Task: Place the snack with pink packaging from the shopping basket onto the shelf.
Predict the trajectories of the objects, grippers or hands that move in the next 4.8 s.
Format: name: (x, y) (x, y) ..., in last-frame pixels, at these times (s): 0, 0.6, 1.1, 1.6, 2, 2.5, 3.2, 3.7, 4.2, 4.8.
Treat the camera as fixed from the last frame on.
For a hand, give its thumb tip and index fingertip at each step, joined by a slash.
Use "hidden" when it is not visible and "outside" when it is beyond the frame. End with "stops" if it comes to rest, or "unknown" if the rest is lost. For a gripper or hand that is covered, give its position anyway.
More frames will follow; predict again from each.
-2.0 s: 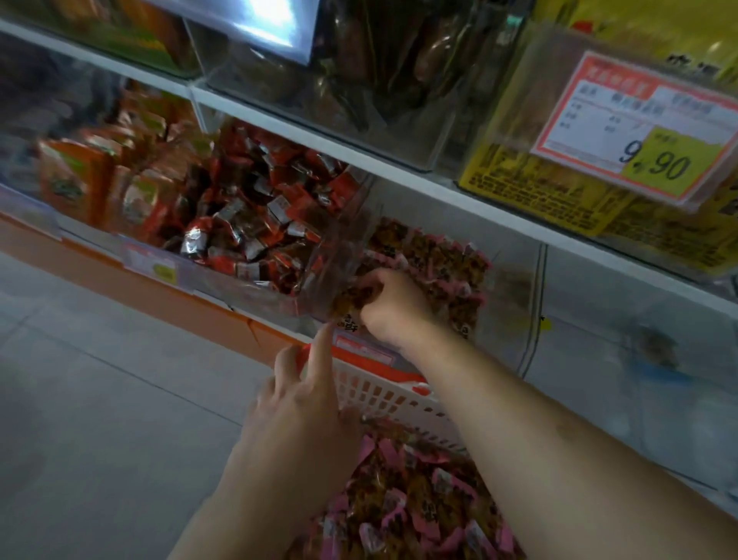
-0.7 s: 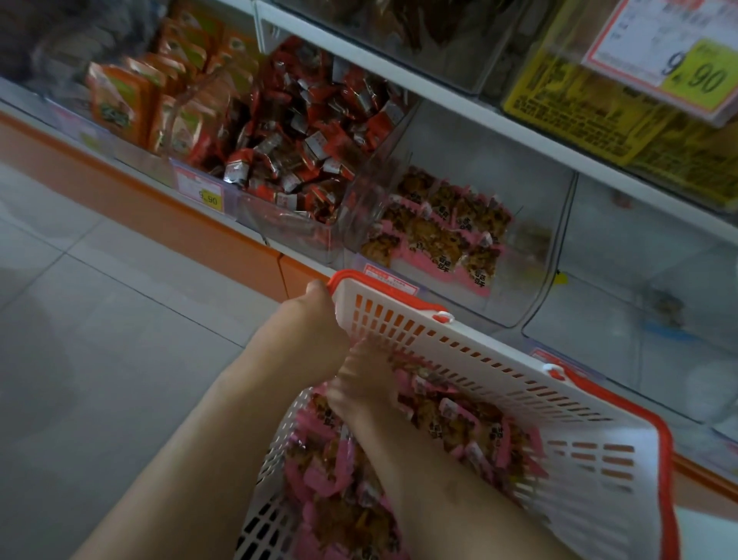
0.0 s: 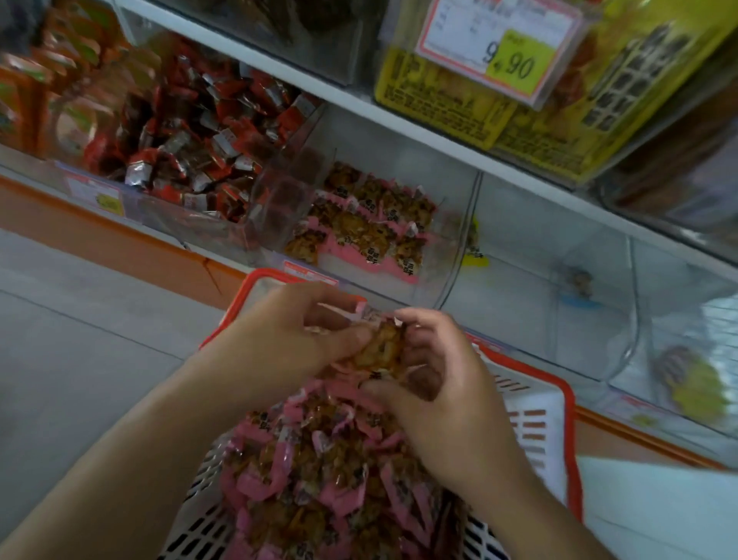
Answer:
pink snack packet: (376, 345) (395, 283) (340, 255) (341, 253) (345, 259) stops
pink snack packet: hidden hidden hidden hidden hidden (371, 397) (394, 318) (409, 336) (380, 267) (376, 268)
left hand: (379, 324)/(365, 310) (309, 303)/(318, 243) (310, 305)/(291, 232) (295, 303)/(291, 231) (248, 334)/(248, 303) (273, 292)/(267, 271) (376, 328)/(393, 292) (381, 313)/(394, 295) (337, 310)/(330, 240) (336, 313)/(328, 242)
right hand: (352, 381)/(386, 315) (400, 298)/(415, 256) (360, 262)/(348, 239) (368, 251)/(356, 234) (359, 430)/(364, 391) (380, 394)/(372, 400) (442, 328)/(443, 284) (420, 348)/(425, 303) (383, 268)/(370, 248) (399, 265)/(383, 243)

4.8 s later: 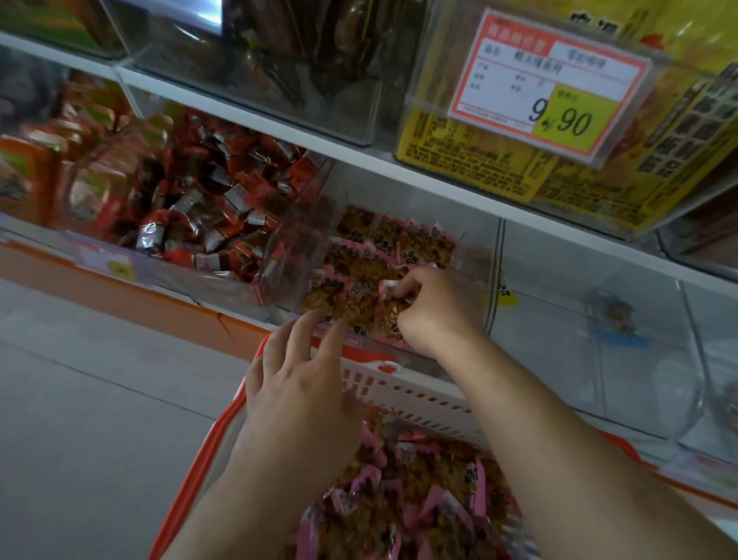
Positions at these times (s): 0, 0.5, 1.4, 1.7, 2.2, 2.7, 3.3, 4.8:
pink snack packet: hidden hidden hidden (381, 472) (442, 422) (455, 400) (458, 393) (447, 315)
left hand: (354, 378)/(341, 300) (356, 380)/(347, 302) (259, 410)/(262, 378) (262, 357)/(276, 345) (443, 435)/(437, 397) (442, 374)/(457, 390) (443, 379)/(451, 358) (438, 320)/(449, 291)
right hand: (418, 313)/(399, 291) (400, 325)/(392, 316) (332, 486)/(331, 473) (388, 453)/(397, 449) (457, 399)/(460, 403) (486, 399)/(460, 363) (467, 411)/(469, 376) (526, 391)/(524, 380)

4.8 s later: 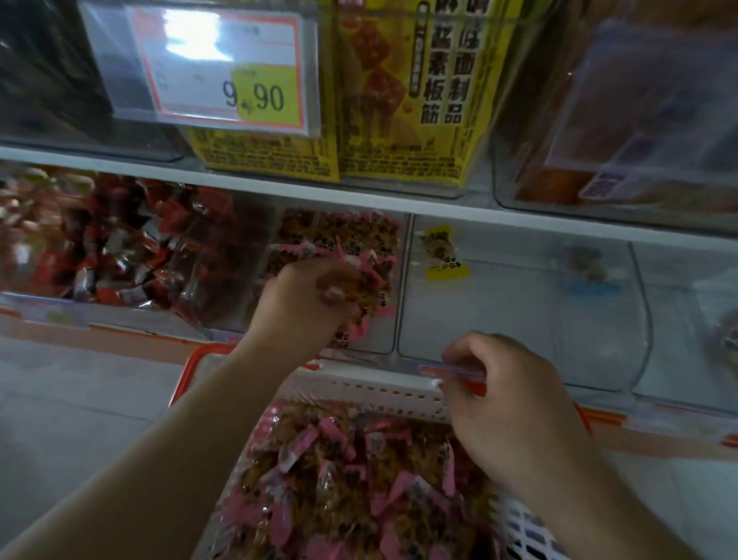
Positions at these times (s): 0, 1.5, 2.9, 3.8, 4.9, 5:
pink snack packet: (360, 303) (367, 317) stops
pink snack packet: hidden hidden (326, 383) (321, 397) (288, 216) (288, 214)
left hand: (358, 308)/(363, 278) (182, 474)/(179, 416) (296, 391)/(311, 380) (301, 393)/(313, 362) (246, 378)/(178, 303) (247, 381)/(183, 303)
right hand: (441, 366)/(438, 355) (329, 460)/(335, 417) (339, 384)/(338, 384) (330, 416)/(313, 360) (299, 224)/(296, 196) (292, 222)/(296, 194)

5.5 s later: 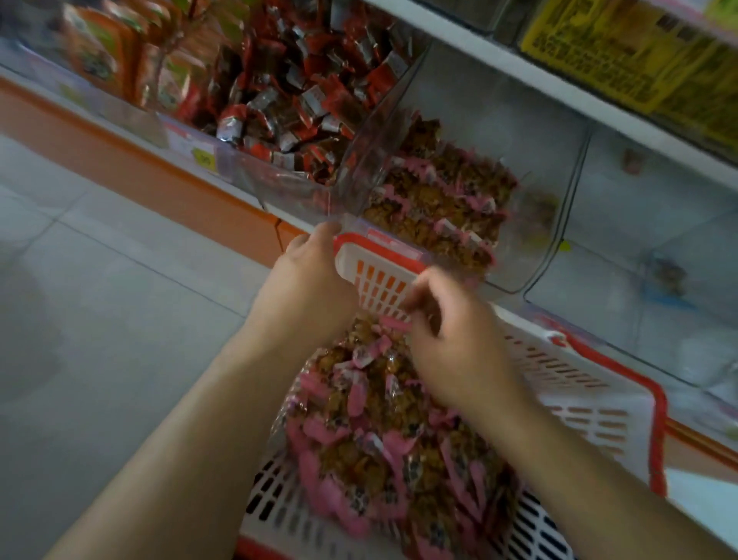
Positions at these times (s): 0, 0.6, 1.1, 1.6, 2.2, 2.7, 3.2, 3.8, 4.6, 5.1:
pink snack packet: hidden (397, 366) (469, 336) (492, 345) (476, 228) (454, 150) (452, 147) stops
pink snack packet: hidden hidden hidden hidden hidden hidden hidden hidden (400, 351) (472, 320)
left hand: (329, 281)/(339, 217) (316, 300)/(316, 270) (435, 280)/(415, 319) (470, 349)/(476, 332) (393, 266)/(407, 214) (397, 274)/(386, 194) (394, 276)/(386, 202) (334, 314)/(331, 251) (326, 295)/(332, 248) (461, 300)/(457, 308)
right hand: (411, 309)/(408, 307) (394, 361)/(404, 361) (493, 333)/(503, 334) (518, 297)/(515, 294) (486, 235)/(507, 202) (461, 156)/(468, 134) (458, 154)/(471, 128) (406, 355)/(397, 340) (402, 344)/(395, 343) (480, 347)/(463, 317)

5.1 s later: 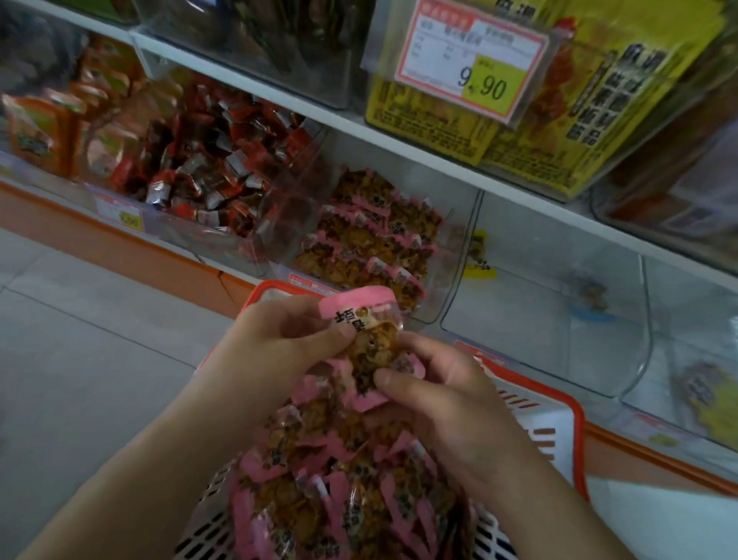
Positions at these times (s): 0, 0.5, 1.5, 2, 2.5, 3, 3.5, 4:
pink snack packet: (370, 345) (389, 335) (415, 204) (404, 202) stops
pink snack packet: hidden hidden hidden hidden hidden (339, 374) (374, 376) (356, 381)
left hand: (355, 327)/(353, 335) (407, 379)/(409, 365) (310, 320)/(285, 237) (309, 320)/(295, 242) (248, 345)/(258, 307) (251, 345)/(257, 312) (242, 352)/(246, 296) (362, 336)/(358, 353)
right hand: (376, 370)/(365, 343) (406, 332)/(412, 318) (417, 199)/(412, 199) (397, 187)/(424, 173) (350, 374)/(361, 382) (351, 368)/(348, 376) (398, 355)/(397, 367) (376, 368)/(374, 367)

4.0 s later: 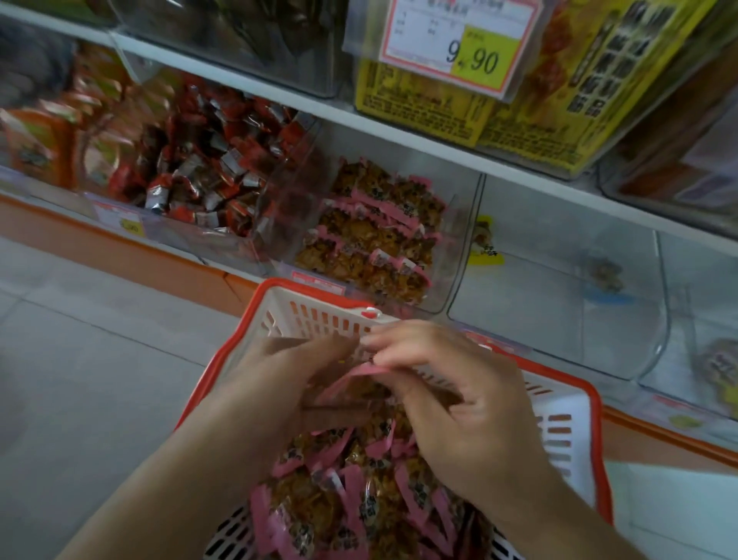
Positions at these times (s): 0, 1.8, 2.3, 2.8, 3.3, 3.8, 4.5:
pink snack packet: (357, 381) hidden (429, 194) (433, 199) stops
pink snack packet: hidden hidden hidden hidden hidden (318, 392) (367, 379)
left hand: (363, 334)/(361, 351) (333, 301)/(327, 245) (336, 309)/(332, 252) (336, 309)/(329, 247) (300, 290)/(309, 241) (254, 360)/(260, 310) (354, 316)/(355, 332)

